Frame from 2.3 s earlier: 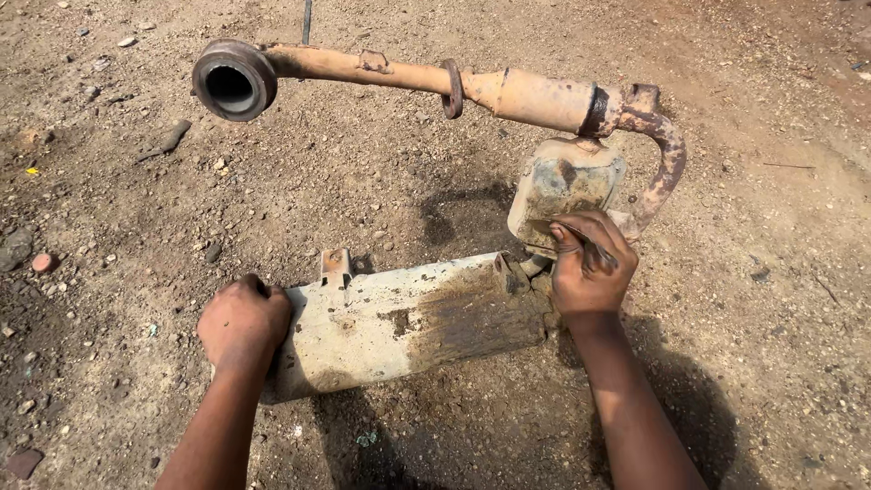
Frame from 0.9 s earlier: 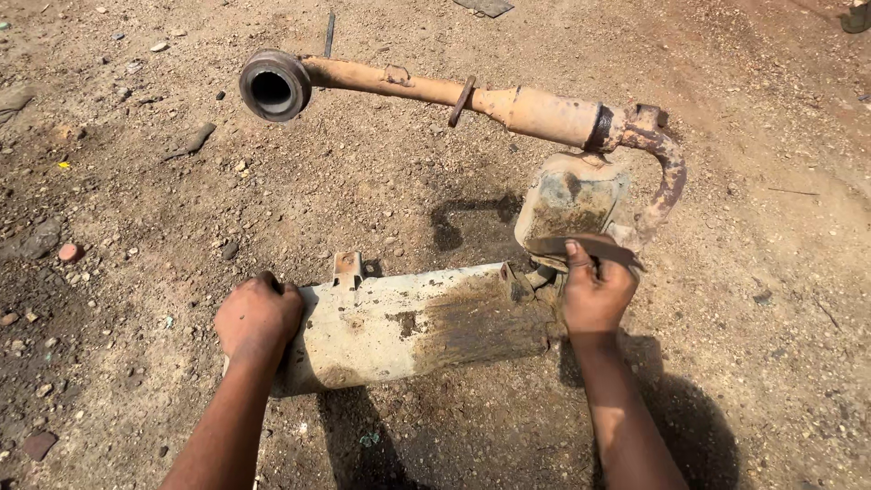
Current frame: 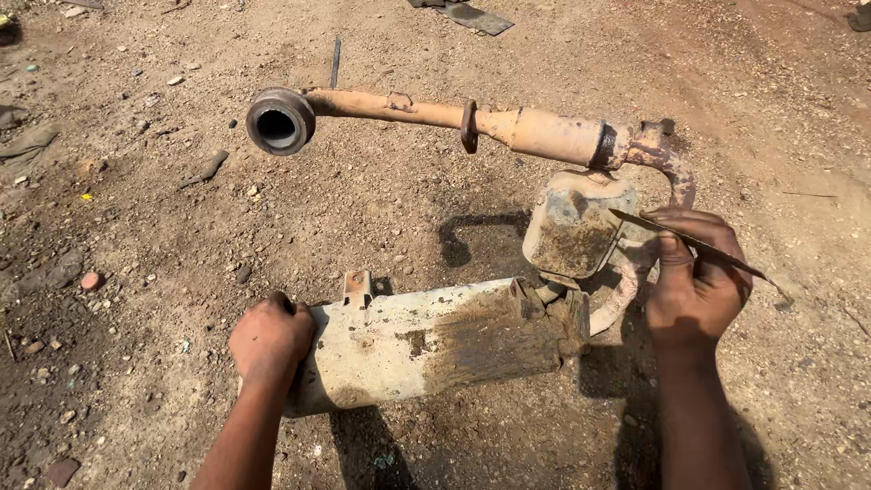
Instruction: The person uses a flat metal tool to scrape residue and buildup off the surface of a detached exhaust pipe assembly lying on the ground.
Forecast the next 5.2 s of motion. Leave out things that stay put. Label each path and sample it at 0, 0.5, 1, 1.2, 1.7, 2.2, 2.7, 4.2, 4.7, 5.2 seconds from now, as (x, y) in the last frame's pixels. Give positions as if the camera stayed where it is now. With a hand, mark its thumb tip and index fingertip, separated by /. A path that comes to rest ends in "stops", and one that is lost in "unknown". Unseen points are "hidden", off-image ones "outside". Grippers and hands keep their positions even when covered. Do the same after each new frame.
flat metal scraper blade: (691, 242) (658, 245) (685, 259) (625, 280) (633, 279) (635, 264) (571, 319) (537, 324) (546, 313) (547, 322)
right hand: (667, 242)/(668, 236) (627, 243)/(629, 241) (655, 251)/(653, 250) (618, 271)/(618, 270) (621, 269)/(613, 269) (611, 262)/(608, 258) (553, 309)/(549, 292) (529, 321)/(531, 285) (533, 311)/(537, 294) (534, 314)/(534, 288)

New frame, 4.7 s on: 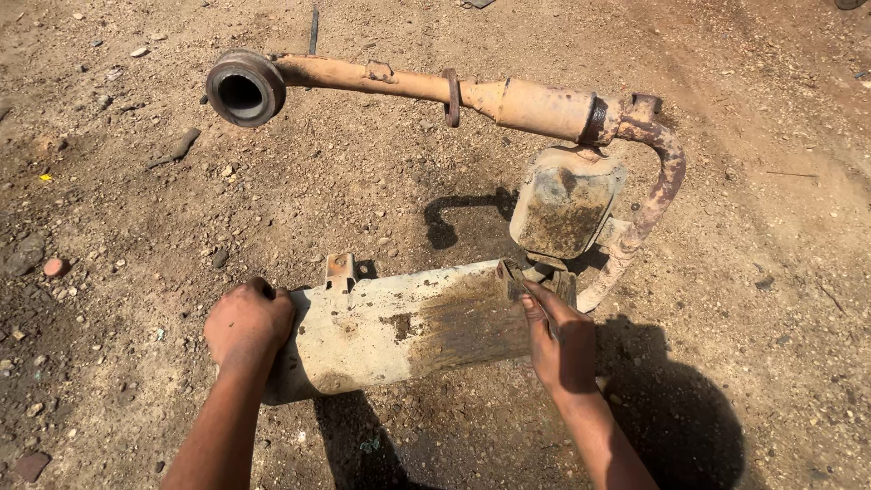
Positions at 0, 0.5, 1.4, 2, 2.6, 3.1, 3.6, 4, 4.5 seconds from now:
flat metal scraper blade: (536, 304) (537, 312) (537, 310) (536, 312) (536, 315) (539, 300) (533, 323) (546, 309) (508, 323)
right hand: (523, 302)/(527, 285) (524, 305)/(524, 279) (525, 304)/(526, 285) (527, 309)/(528, 288) (523, 311)/(524, 286) (540, 296)/(523, 279) (523, 317)/(527, 289) (540, 299)/(525, 282) (492, 327)/(514, 283)

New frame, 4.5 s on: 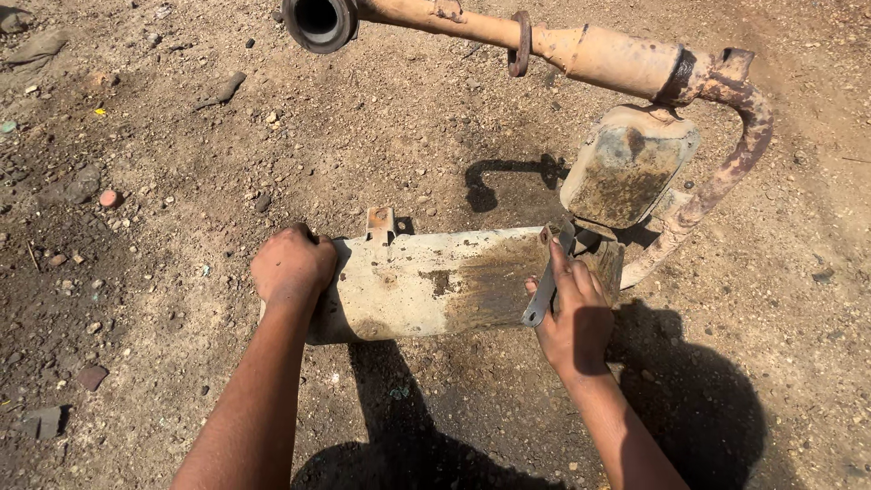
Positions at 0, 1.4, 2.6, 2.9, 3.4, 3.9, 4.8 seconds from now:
flat metal scraper blade: (547, 283) (568, 279) (568, 274) (572, 276) (585, 279) (621, 251) (618, 252)
left hand: (324, 240)/(308, 247) (359, 152)/(337, 143) (402, 295)/(389, 247) stops
right hand: (530, 286)/(557, 243) (549, 278)/(559, 240) (567, 288)/(578, 245) (571, 274)/(578, 251) (581, 277)/(584, 250) (619, 248)/(599, 259) (621, 244)/(605, 267)

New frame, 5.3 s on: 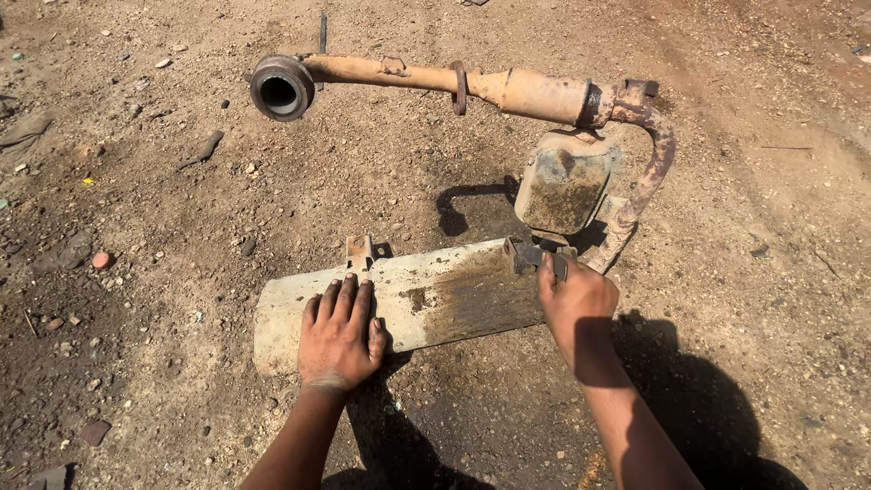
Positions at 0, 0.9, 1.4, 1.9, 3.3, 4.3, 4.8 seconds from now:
flat metal scraper blade: (542, 259) (585, 255) (560, 262) (574, 267) (534, 263) (557, 269) (557, 264)
left hand: (377, 321)/(361, 278) (394, 305)/(361, 264) (400, 300)/(352, 254) (398, 300)/(352, 258) (397, 295)/(352, 259) (390, 301)/(355, 265) (391, 298)/(353, 264)
right hand: (548, 264)/(552, 277) (579, 254)/(571, 267) (566, 264)/(561, 280) (577, 264)/(568, 264) (549, 282)/(546, 265) (559, 284)/(543, 257) (566, 278)/(553, 255)

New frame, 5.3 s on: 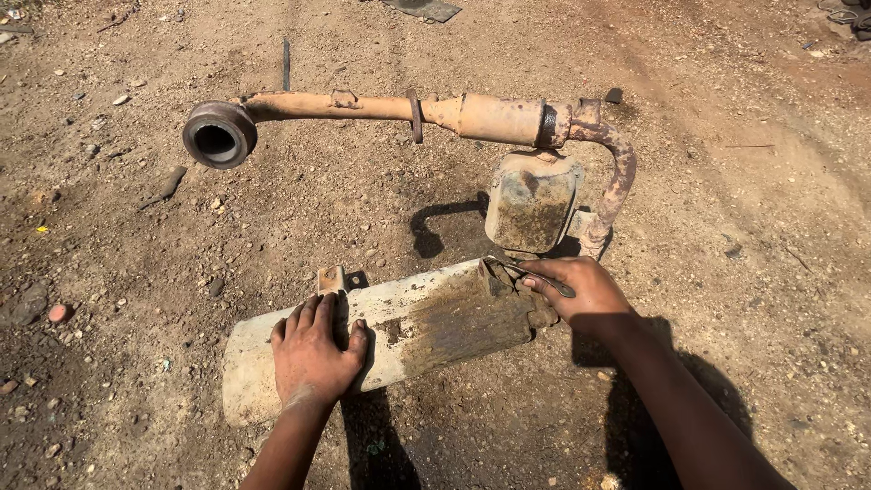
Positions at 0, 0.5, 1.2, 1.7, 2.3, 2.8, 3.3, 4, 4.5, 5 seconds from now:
flat metal scraper blade: (536, 276) (510, 291) (495, 285) (530, 267) (513, 284) (539, 254) (523, 255) (524, 261) (529, 252) (516, 251)
right hand: (526, 287)/(521, 269) (526, 309)/(513, 285) (511, 301)/(497, 277) (524, 269)/(510, 268) (522, 284)/(500, 272) (532, 257)/(537, 266) (525, 266)/(520, 265) (523, 263)/(516, 262) (529, 260)/(526, 259) (512, 255)/(517, 274)

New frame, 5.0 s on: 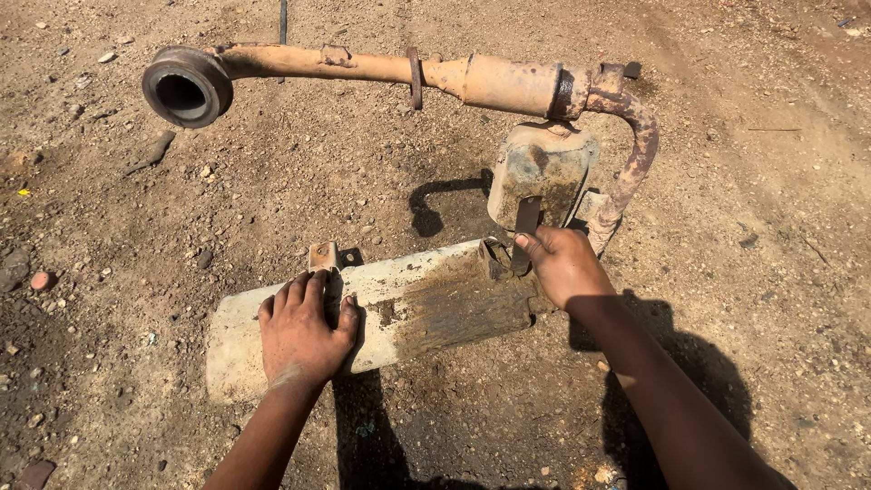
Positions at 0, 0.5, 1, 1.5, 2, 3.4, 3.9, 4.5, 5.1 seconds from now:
flat metal scraper blade: (524, 234) (559, 250) (541, 278) (537, 281) (559, 265) (541, 278) (551, 250) (559, 258) (542, 277)
right hand: (520, 239)/(524, 259) (519, 249)/(530, 254) (525, 283)/(521, 265) (554, 307)/(529, 268) (545, 274)/(534, 268) (548, 296)/(523, 275) (531, 258)/(528, 272) (536, 259)/(529, 284) (529, 276)/(522, 280)

